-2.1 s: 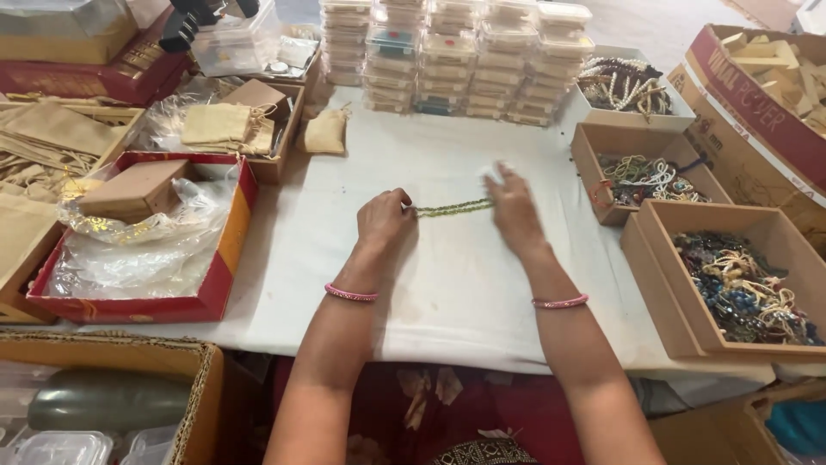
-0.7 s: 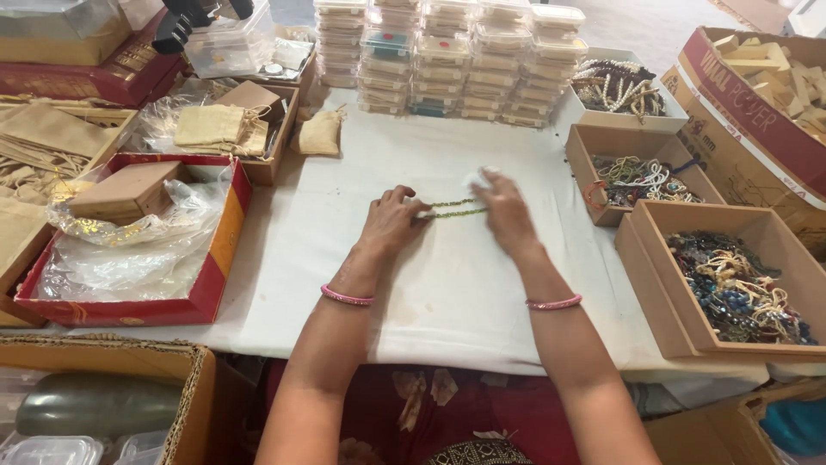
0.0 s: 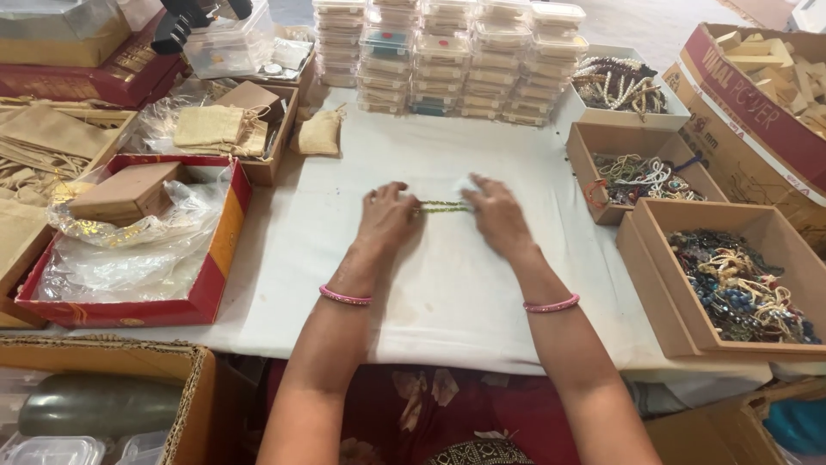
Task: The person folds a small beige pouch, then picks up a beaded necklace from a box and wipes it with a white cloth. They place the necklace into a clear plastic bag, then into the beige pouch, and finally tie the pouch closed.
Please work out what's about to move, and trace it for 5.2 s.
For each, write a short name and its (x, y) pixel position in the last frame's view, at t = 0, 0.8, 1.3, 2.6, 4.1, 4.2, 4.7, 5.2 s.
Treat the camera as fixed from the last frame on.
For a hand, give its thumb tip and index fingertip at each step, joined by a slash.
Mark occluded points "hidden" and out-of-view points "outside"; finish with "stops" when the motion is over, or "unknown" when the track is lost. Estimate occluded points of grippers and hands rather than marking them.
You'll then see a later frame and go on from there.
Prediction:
green beaded necklace: (444, 207) (464, 212) (467, 217) (462, 215) (442, 217) (430, 220) (440, 217) (434, 212)
white wiping cloth: (465, 189) (446, 203) (499, 186) (502, 191) (468, 184) (444, 201) (482, 216) (449, 219)
left hand: (413, 212)/(415, 210) (430, 232)/(430, 226) (431, 230)/(435, 224) (425, 221)/(416, 217) (390, 209)/(391, 200) (408, 217)/(406, 204) (391, 209)/(383, 209) (407, 214)/(405, 214)
right hand: (478, 202)/(466, 194) (464, 213)/(439, 201) (509, 197)/(494, 187) (513, 205)/(497, 192) (485, 200)/(464, 192) (454, 221)/(440, 211) (488, 209)/(485, 213) (460, 223)/(451, 225)

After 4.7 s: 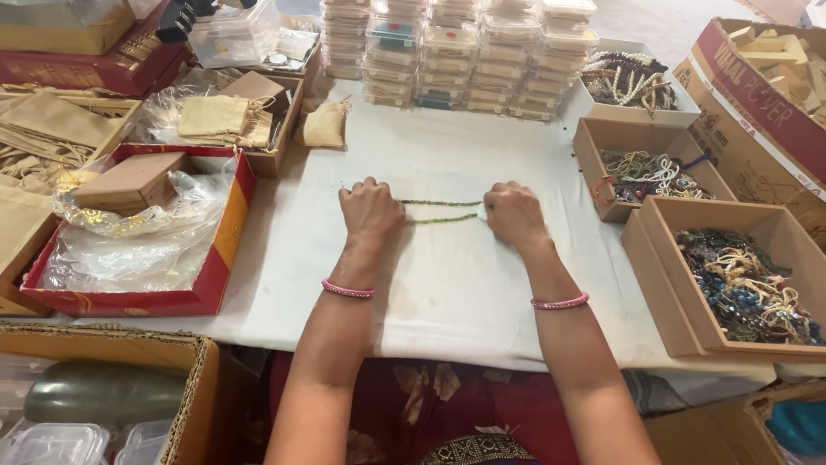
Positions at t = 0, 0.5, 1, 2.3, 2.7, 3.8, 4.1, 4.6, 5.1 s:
green beaded necklace: (443, 211) (437, 205) (440, 206) (455, 204) (445, 210) (461, 208) stops
white wiping cloth: (485, 211) (452, 213) (468, 177) (505, 184) (447, 188) (509, 189) (434, 195) (494, 175) (497, 201)
left hand: (394, 202)/(386, 202) (410, 207)/(408, 207) (402, 204)/(395, 195) (408, 207)/(411, 206) (409, 212)/(414, 208) (416, 214)/(414, 206) stops
right hand: (492, 204)/(488, 208) (463, 217)/(454, 219) (485, 198)/(465, 186) (507, 195)/(501, 192) (462, 209)/(439, 196) (514, 200)/(504, 194) (445, 213)/(429, 205) (495, 189)/(487, 181) (506, 197)/(501, 200)

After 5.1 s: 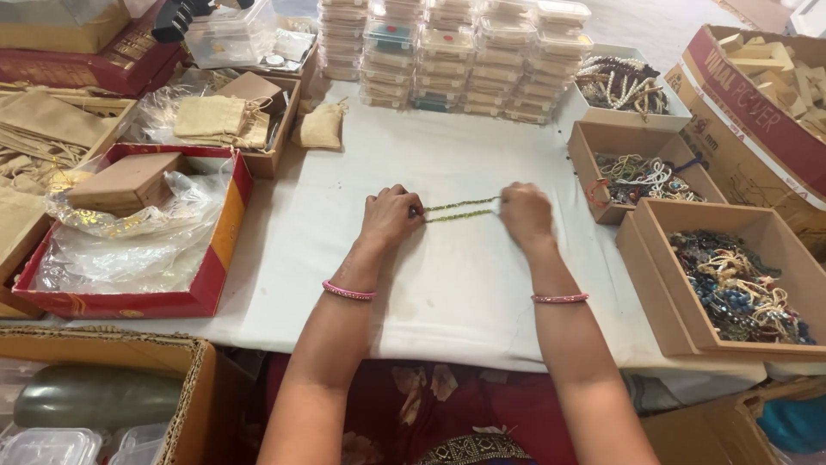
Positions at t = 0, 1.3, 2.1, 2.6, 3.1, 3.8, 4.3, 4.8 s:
green beaded necklace: (461, 209) (444, 207) (469, 200) (493, 202) (462, 206) (464, 217) (456, 202) (454, 201)
white wiping cloth: (498, 205) (476, 199) (524, 187) (572, 195) stops
left hand: (420, 220)/(420, 213) (420, 203)/(401, 201) (428, 176)/(430, 171) (456, 184)/(459, 183) (450, 181)/(450, 193) (466, 187)/(460, 204) (421, 156)/(433, 163) (432, 160)/(440, 149)
right hand: (506, 201)/(501, 204) (485, 209)/(466, 199) (519, 206)/(508, 193) (451, 196)/(454, 172) (478, 193)/(475, 185) (467, 203)/(464, 195) (476, 197)/(478, 182) (459, 197)/(458, 201)

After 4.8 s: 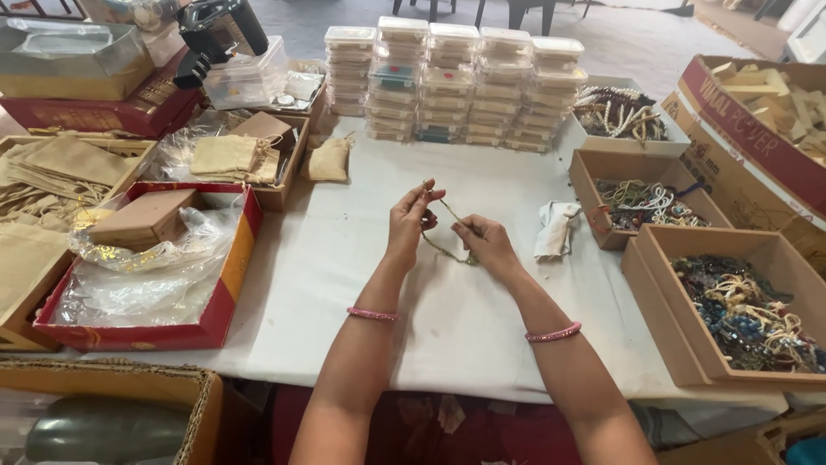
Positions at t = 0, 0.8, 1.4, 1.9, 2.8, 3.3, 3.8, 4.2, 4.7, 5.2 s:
green beaded necklace: (449, 232) (443, 225) (467, 229) (480, 221) (490, 225) (456, 232) (469, 229) (456, 233) (449, 240) (445, 223)
white wiping cloth: (556, 229) (556, 229) (556, 229) (434, 207) (453, 208) (486, 192) (504, 195) (543, 224) stops
left hand: (425, 193)/(434, 181) (425, 188)/(440, 186) (436, 220)/(437, 221) (424, 235)/(416, 220) (424, 229)/(420, 225) (424, 231)/(422, 226) (420, 232)/(422, 228) (447, 210)/(447, 221) (449, 208)/(448, 217) (435, 193)/(455, 201)
right hand: (454, 228)/(454, 232) (448, 238)/(448, 239) (536, 212)/(548, 198) (435, 239)/(427, 220) (437, 247)/(430, 224) (477, 212)/(484, 203) (522, 222)/(515, 218) (455, 234)/(457, 199) (445, 237)/(445, 230) (449, 238)/(452, 234)

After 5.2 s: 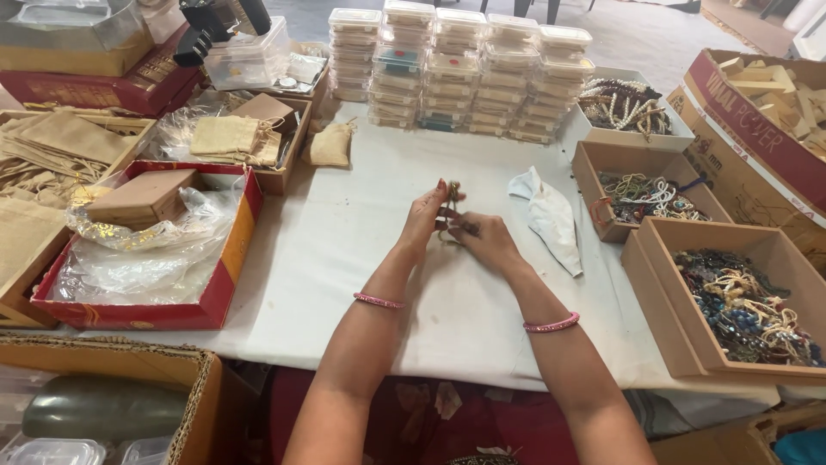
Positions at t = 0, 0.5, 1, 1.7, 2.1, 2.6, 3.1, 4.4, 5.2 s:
left hand: (441, 181)/(461, 190) (453, 189)/(457, 219) (449, 202)/(463, 187) (461, 212)/(461, 219) (450, 191)/(456, 193) (455, 213)/(454, 194) (457, 215)/(453, 209) (455, 218)/(453, 214) (463, 223)/(464, 216)
right hand: (453, 227)/(457, 223) (465, 210)/(469, 208) (465, 214)/(468, 205) (468, 209)/(476, 203) (457, 225)/(462, 212) (463, 220)/(472, 208) (466, 217)/(470, 210) (468, 210)/(450, 213) (471, 210)/(460, 210)

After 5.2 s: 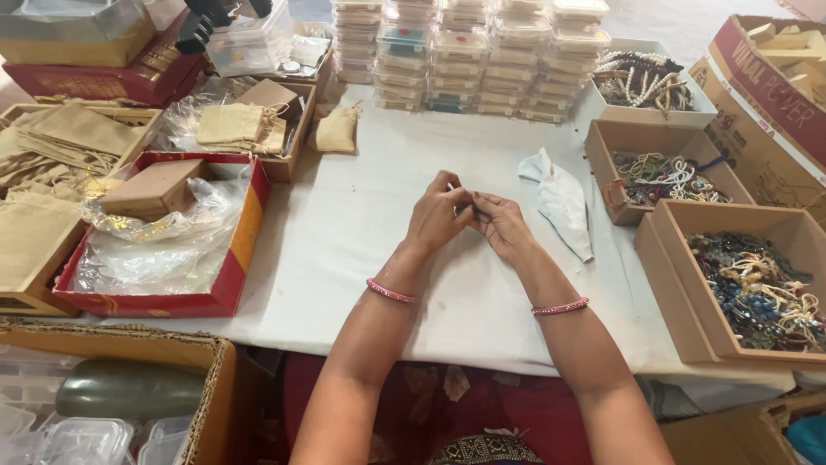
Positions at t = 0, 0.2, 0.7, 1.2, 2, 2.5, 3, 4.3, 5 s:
left hand: (469, 209)/(470, 201) (469, 210)/(467, 201) (468, 203)/(465, 188) (469, 208)/(463, 201) (473, 207)/(469, 200) (467, 203)/(463, 199) (467, 198)/(466, 201) (203, 232)/(199, 213) (212, 259)/(197, 262)
right hand: (478, 194)/(466, 194) (479, 196)/(467, 196) (479, 200)/(470, 200) (477, 201)/(470, 201) (480, 199)/(472, 199) (478, 199)/(464, 199) (475, 199)/(469, 194) (459, 209)/(454, 203) (461, 209)/(456, 204)

